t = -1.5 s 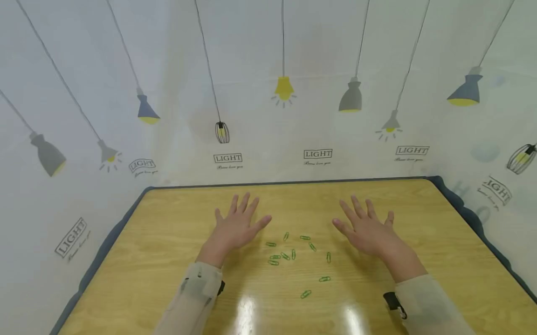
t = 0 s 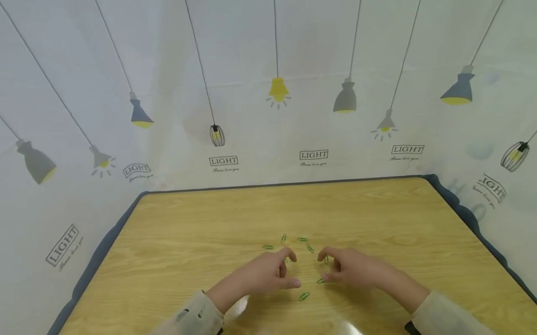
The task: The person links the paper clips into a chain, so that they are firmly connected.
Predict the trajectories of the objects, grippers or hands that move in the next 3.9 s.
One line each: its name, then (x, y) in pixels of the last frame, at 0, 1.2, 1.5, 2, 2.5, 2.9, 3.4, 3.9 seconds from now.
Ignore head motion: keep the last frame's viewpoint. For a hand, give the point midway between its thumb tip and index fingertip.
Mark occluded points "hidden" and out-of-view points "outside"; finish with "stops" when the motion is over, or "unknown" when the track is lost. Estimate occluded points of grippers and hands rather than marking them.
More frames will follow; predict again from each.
green paper clip: (304, 296) (306, 297) (303, 274) (294, 239) (285, 229) stops
green paper clip: (321, 281) (323, 280) (321, 268) (308, 233) (300, 231) stops
left hand: (297, 268) (302, 288) (301, 268) (293, 231) (284, 223) stops
right hand: (318, 265) (325, 276) (321, 264) (309, 230) (301, 227) (303, 226) stops

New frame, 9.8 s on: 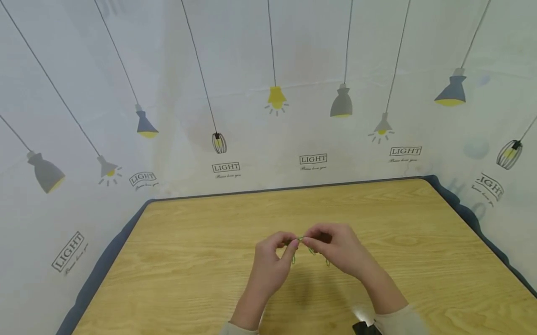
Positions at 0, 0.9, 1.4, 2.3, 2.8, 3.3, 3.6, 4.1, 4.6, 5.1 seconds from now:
green paper clip: (301, 239) (300, 241) (298, 229) (296, 229) (295, 230) (295, 232) stops
green paper clip: (327, 262) (327, 262) (326, 260) (306, 229) (295, 225) (296, 230) (297, 231) stops
left hand: (299, 238) (295, 238) (295, 228) (292, 228) (292, 229) (293, 232) stops
right hand: (303, 238) (324, 252) (325, 256) (311, 228) (299, 225) (300, 229) stops

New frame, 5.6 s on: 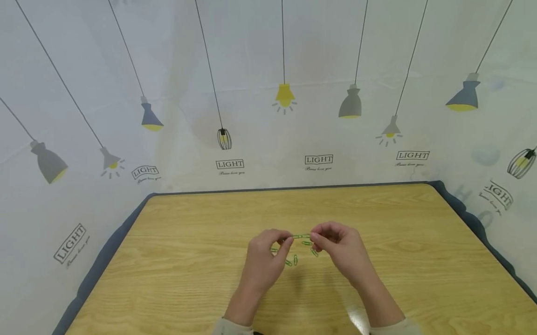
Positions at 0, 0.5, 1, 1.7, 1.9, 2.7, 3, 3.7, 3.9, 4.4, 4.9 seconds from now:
left hand: (293, 235) (297, 239) (301, 241) (305, 241) (306, 241) (299, 237) stops
right hand: (310, 232) (309, 233) (309, 234) (307, 235) (307, 235) (311, 227) (311, 232) (313, 246) (312, 247) (312, 247) (316, 251)

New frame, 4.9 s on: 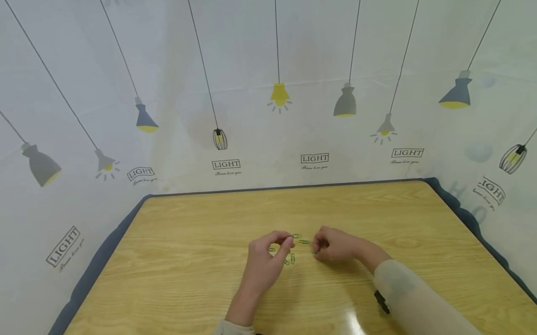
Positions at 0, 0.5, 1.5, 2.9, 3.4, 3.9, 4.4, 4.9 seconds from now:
green paper clip: (315, 250) (317, 252) (311, 218) (301, 225) (298, 227) (300, 229) (303, 229) (301, 224)
right hand: (313, 250) (316, 247) (311, 215) (303, 222) (301, 225) (304, 225) stops

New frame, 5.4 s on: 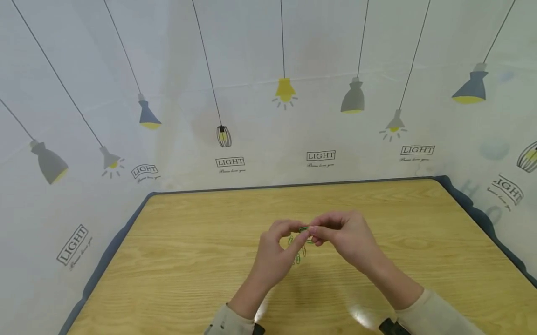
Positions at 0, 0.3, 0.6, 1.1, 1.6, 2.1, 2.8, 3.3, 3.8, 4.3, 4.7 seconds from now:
green paper clip: (305, 228) (306, 229) (305, 230) (301, 230) (301, 229) (303, 230) (302, 230) (296, 228) stops
green paper clip: (310, 241) (310, 241) (310, 241) (310, 241) (310, 241) (310, 241) (310, 241) (309, 242) (308, 243) (307, 235) (305, 216)
left hand: (308, 227) (304, 229) (302, 231) (300, 230) (300, 230) (301, 230) (300, 230) (295, 229) (292, 228) stops
right hand: (308, 225) (308, 226) (306, 227) (304, 228) (304, 224) (309, 213) (311, 222) (309, 235) (310, 241) (308, 232) (306, 215)

